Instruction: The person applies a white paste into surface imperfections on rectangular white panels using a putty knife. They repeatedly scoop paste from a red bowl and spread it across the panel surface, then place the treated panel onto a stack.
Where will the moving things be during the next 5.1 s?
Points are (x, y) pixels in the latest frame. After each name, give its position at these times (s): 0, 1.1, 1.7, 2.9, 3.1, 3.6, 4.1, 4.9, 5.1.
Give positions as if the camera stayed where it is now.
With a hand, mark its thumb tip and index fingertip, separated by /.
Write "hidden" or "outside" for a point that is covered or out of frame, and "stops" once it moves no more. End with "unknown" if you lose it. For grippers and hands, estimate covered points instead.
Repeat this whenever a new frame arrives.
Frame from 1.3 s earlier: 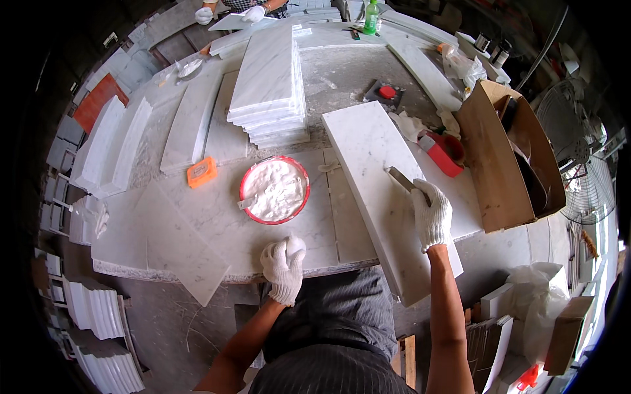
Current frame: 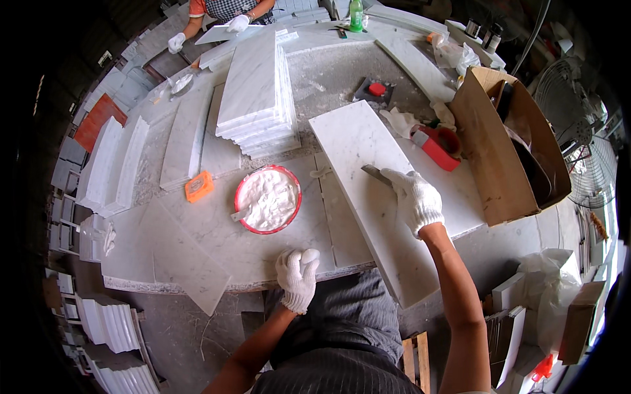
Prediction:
metal putty knife blade: (380, 176) (386, 167) (384, 158) (417, 153) (417, 153) (417, 152) (419, 152) (431, 147) (431, 146)
small white squeeze bottle: (309, 256) (329, 203) (346, 188) (357, 167) (357, 167) (358, 167) (359, 168) (299, 231) (296, 231)
left hand: (315, 260)/(302, 253) (332, 210)/(324, 197) (342, 195)/(337, 178) (341, 170)/(348, 154) (341, 170)/(349, 154) (341, 170)/(350, 154) (342, 170)/(351, 156) (308, 239)/(293, 231) (308, 237)/(290, 230)
right hand: (400, 185)/(389, 170) (404, 179)/(393, 163) (403, 171)/(392, 155) (424, 170)/(424, 152) (423, 170)/(424, 152) (424, 170)/(424, 152) (426, 171)/(426, 153) (435, 169)/(438, 151) (435, 167)/(439, 150)

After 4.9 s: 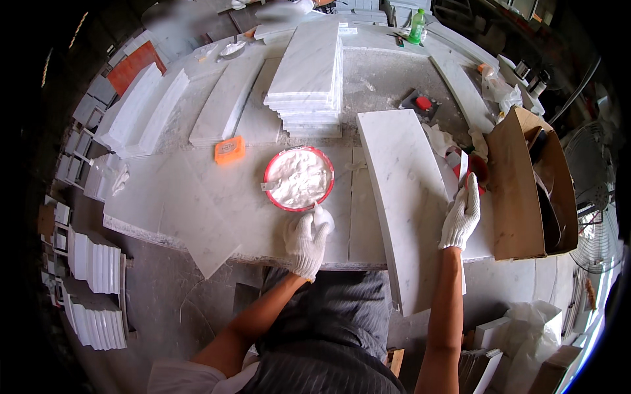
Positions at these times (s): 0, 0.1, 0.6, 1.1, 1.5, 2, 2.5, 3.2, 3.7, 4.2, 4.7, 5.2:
metal putty knife blade: (463, 169) (463, 168) (472, 173) (460, 175) (443, 176) (413, 166) (410, 166) (409, 168) (408, 174) (406, 173) (397, 205) (410, 241)
left hand: (325, 227)/(313, 216) (326, 225)/(310, 214) (321, 233)/(302, 216) (406, 173)/(413, 157) (398, 152)/(398, 143) (394, 133)/(396, 124) (393, 133)/(396, 125) (392, 132)/(395, 125) (391, 135)/(395, 125) (389, 133)/(393, 125) (388, 136)/(395, 124) (400, 147)/(403, 128)
right hand: (462, 190)/(468, 174) (462, 189)/(469, 174) (460, 191)/(475, 177) (457, 189)/(461, 182) (442, 188)/(446, 178) (425, 183)/(422, 167) (425, 184)/(422, 169) (426, 185)/(419, 168) (424, 195)/(418, 176) (426, 189)/(420, 172) (426, 225)/(414, 205) (421, 259)/(421, 251)

